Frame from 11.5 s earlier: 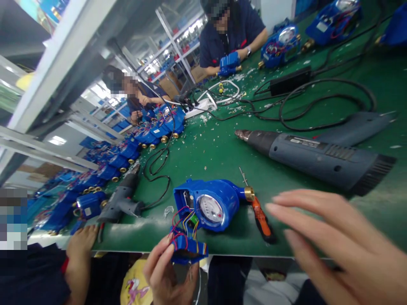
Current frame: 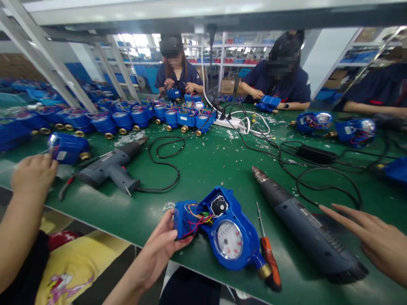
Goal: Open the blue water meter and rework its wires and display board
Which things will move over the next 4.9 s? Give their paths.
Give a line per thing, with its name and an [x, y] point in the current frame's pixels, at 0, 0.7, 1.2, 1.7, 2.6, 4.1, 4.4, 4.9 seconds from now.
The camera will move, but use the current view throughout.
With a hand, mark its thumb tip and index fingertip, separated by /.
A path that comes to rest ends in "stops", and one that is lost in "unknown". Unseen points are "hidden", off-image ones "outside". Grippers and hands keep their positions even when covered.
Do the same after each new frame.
blue display board module: [186, 219] [184, 234] [186, 241] [188, 240] [190, 243] [193, 244] [189, 242] [187, 236]
bundle of colored wires: [198, 219] [194, 226] [193, 231] [197, 229] hidden hidden [202, 234] [204, 226]
left hand: [178, 228]/[180, 208] [201, 257]/[181, 227] [207, 269]/[177, 232] [208, 264]/[178, 232] [216, 274]/[187, 221] [215, 270]/[191, 222] [185, 262]/[183, 218] [178, 247]/[181, 213]

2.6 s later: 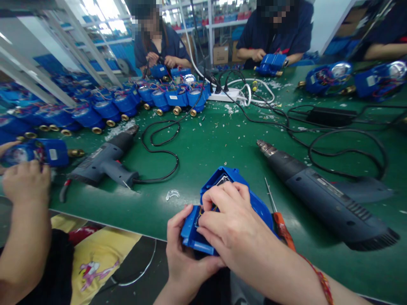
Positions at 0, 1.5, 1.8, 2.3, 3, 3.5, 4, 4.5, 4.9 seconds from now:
blue display board module: [196, 231] [198, 233] [194, 230] [192, 224] [190, 223] [192, 226] [192, 233] stops
bundle of colored wires: hidden hidden [207, 220] [209, 211] [208, 211] [209, 210] [202, 216] [204, 215] [206, 216]
left hand: [228, 258]/[190, 209] [225, 257]/[194, 210] [192, 253]/[186, 205] [182, 239]/[183, 201] [191, 249]/[182, 198] [186, 257]/[183, 198] [200, 269]/[182, 204] [199, 263]/[181, 204] [187, 255]/[178, 204]
right hand: [195, 227]/[203, 233] [202, 217]/[205, 227] [222, 210]/[215, 214] [229, 216]/[229, 222] [221, 209]/[216, 214] [221, 219]/[231, 234] [204, 215]/[209, 213] [209, 209]/[213, 216] [213, 200]/[215, 210]

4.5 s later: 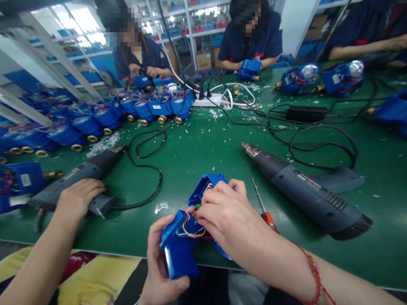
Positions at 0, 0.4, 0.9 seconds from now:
left hand: [187, 281]/[168, 218] [175, 274]/[165, 218] [171, 267]/[169, 211]
right hand: [195, 220]/[201, 227] [198, 211]/[201, 220] [196, 213]/[204, 221]

